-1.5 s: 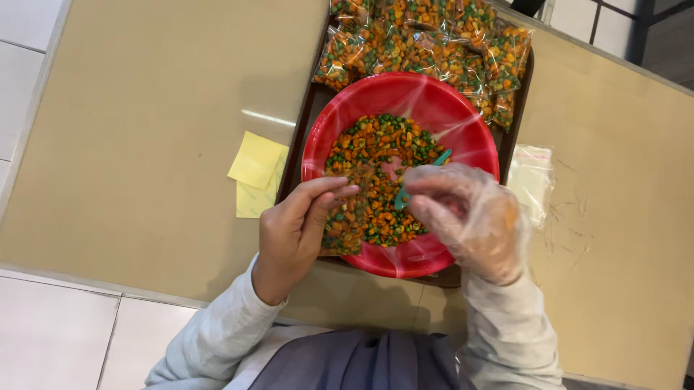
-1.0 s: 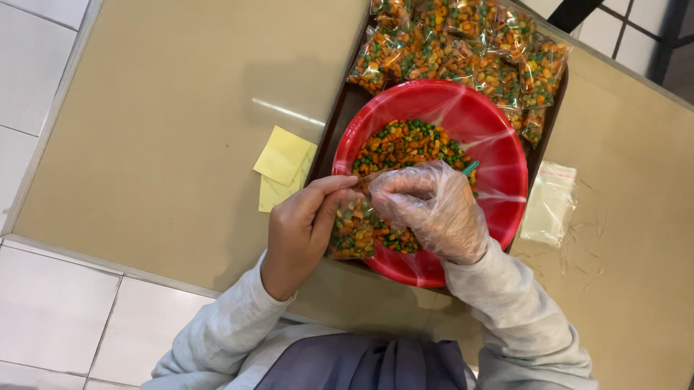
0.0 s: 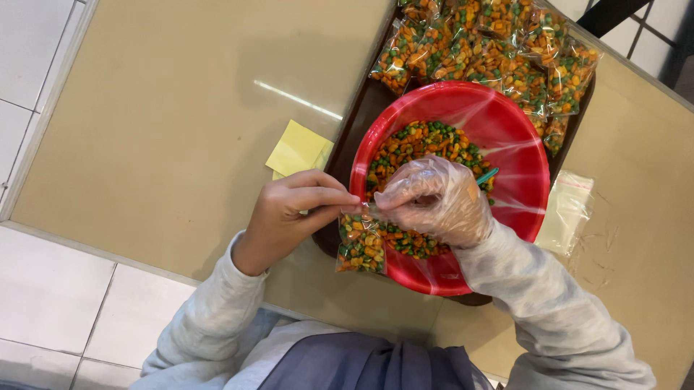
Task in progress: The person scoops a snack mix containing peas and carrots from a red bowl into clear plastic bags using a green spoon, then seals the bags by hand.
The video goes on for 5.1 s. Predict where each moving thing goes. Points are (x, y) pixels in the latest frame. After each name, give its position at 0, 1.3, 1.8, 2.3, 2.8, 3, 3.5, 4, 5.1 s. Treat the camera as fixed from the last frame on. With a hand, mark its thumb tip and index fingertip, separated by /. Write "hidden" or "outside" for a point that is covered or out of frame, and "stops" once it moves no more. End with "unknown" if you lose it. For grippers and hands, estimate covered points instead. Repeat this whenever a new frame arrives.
small clear bag of snack mix: (361, 241) (363, 239) (362, 237) (369, 236) (428, 193) (439, 199) (643, 92) (592, 84) (592, 84)
left hand: (350, 202)/(359, 202) (343, 204)/(354, 213) (333, 205)/(348, 216) (359, 224)/(377, 217) (420, 229)/(406, 169) (422, 222)/(425, 163) (436, 222)/(446, 167) (428, 230)/(433, 219) (484, 256)/(501, 220)
right hand: (372, 208)/(376, 203) (379, 212)/(383, 222) (386, 208)/(378, 217) (399, 210)/(384, 206) (420, 214)/(431, 182) (425, 218)/(438, 184) (591, 101)/(625, 72) (587, 163)/(589, 158) (628, 265)/(650, 263)

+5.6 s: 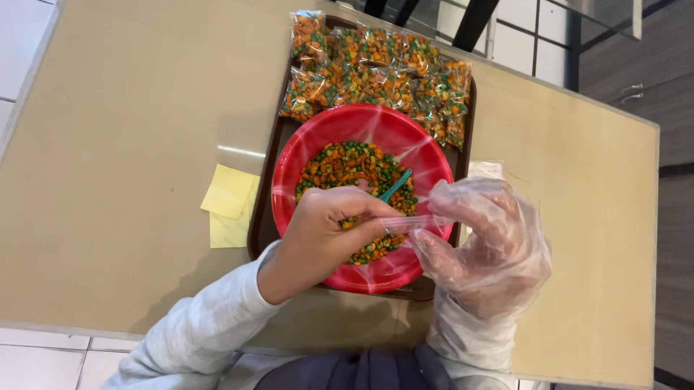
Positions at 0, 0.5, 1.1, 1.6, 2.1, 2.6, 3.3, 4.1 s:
small clear plastic bag: (414, 224) (406, 212) (399, 203) (385, 193) (349, 162) (355, 169) (309, 222) (257, 203)
green plastic spoon: (391, 192) (391, 192) (391, 192) (391, 192) (391, 192) (391, 192) (391, 192) (378, 202)
left hand: (400, 225)/(401, 226) (397, 212)/(391, 217) (399, 211)/(381, 207) (377, 222)/(382, 119) (354, 148)/(397, 131) (349, 152)/(408, 127) (285, 191)/(280, 180) (224, 177)/(227, 171)
right hand: (418, 216)/(437, 199) (401, 201)/(422, 184) (411, 200)/(413, 200) (442, 200)/(439, 181) (381, 208)/(361, 191) (348, 224)/(339, 190) (321, 278)/(316, 223) (386, 199)/(392, 196)

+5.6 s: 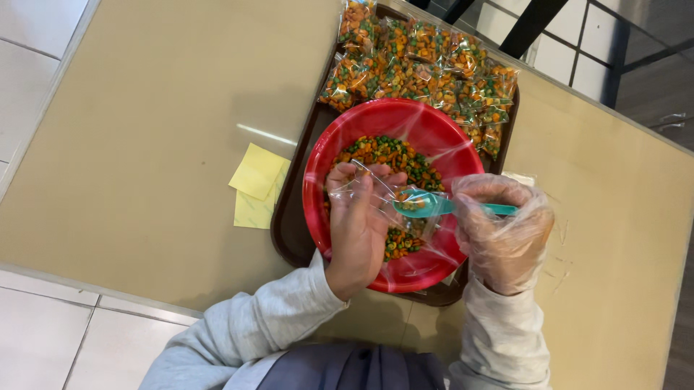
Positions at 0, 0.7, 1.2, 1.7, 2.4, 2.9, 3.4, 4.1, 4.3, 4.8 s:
small clear plastic bag: (382, 197) (404, 197) (417, 199) (378, 164) (400, 182) (414, 189) (402, 174) (374, 160) (384, 161) (416, 188)
green plastic spoon: (450, 205) (474, 192) (481, 198) (393, 206) (507, 176) (478, 184) (517, 174) (411, 197) (461, 182) (497, 182)
left hand: (362, 176)/(353, 166) (391, 187)/(386, 156) (393, 188)/(396, 182) (346, 165)/(348, 158) (367, 175)/(369, 169) (385, 188)/(386, 180) (368, 176)/(373, 167) (342, 162)/(347, 152) (349, 166)/(353, 156) (385, 188)/(386, 179)
right hand: (452, 192)/(458, 190) (474, 188)/(478, 184) (487, 187)/(495, 192) (463, 190)/(412, 167) (528, 157)/(520, 172) (484, 168)/(481, 177) (528, 160)/(521, 171) (410, 183)/(414, 193) (466, 162)/(456, 172) (489, 166)/(482, 171)

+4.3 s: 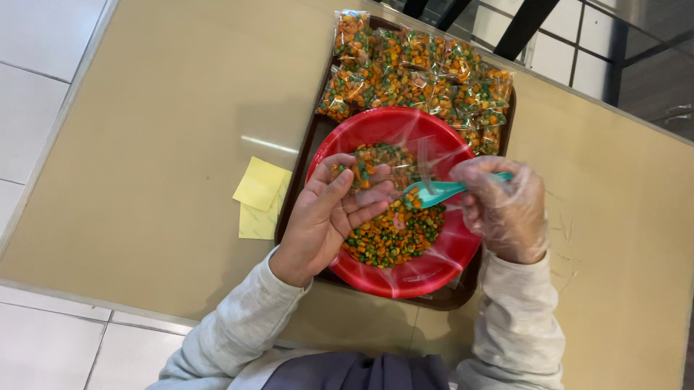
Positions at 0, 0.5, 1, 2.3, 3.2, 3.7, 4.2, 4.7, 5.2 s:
small clear plastic bag: (382, 169) (415, 194) (389, 173) (395, 181) (383, 172) (373, 170) (394, 191) (417, 217) (403, 211)
green plastic spoon: (455, 187) (476, 189) (522, 187) (511, 165) (515, 170) (398, 210) (496, 180) (488, 218) (469, 188)
left hand: (348, 175)/(352, 165) (384, 195)/(386, 186) (357, 178)/(364, 167) (365, 185)/(371, 169) (366, 192)/(373, 166) (353, 188)/(362, 166) (375, 203)/(379, 183) (395, 220)/(411, 201) (380, 216)/(393, 201)
right hand: (463, 166)/(455, 177) (484, 170)/(478, 175) (530, 166)/(527, 180) (527, 135)/(516, 153) (515, 157)/(516, 160) (397, 196)/(396, 198) (509, 155)/(497, 169) (492, 205)/(492, 214) (476, 172)/(474, 183)

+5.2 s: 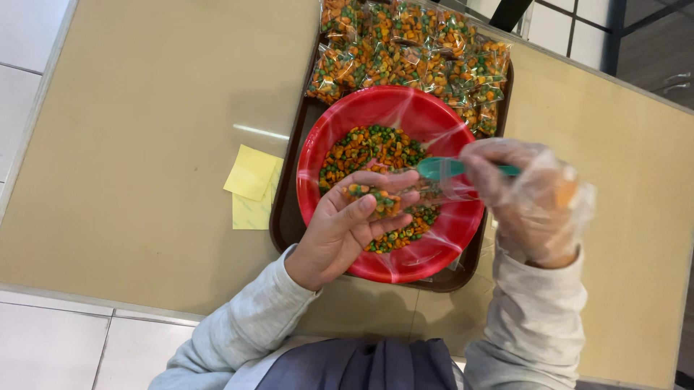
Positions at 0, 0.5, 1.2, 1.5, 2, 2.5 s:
small clear plastic bag: (396, 195) (376, 184) (389, 185) (400, 192) (382, 173) (366, 161)
green plastic spoon: (464, 168) (420, 180) (519, 147) (480, 175) (454, 162) (394, 197)
left hand: (372, 201)/(385, 185) (359, 193)/(371, 166) (370, 194)/(382, 169) (383, 201)/(391, 173) (363, 188)/(373, 158) (349, 174)/(360, 143)
right hand: (471, 150)/(469, 163) (444, 168)/(417, 158) (539, 114)/(525, 131) (489, 154)/(482, 162) (457, 144)/(457, 144) (412, 183)/(402, 168)

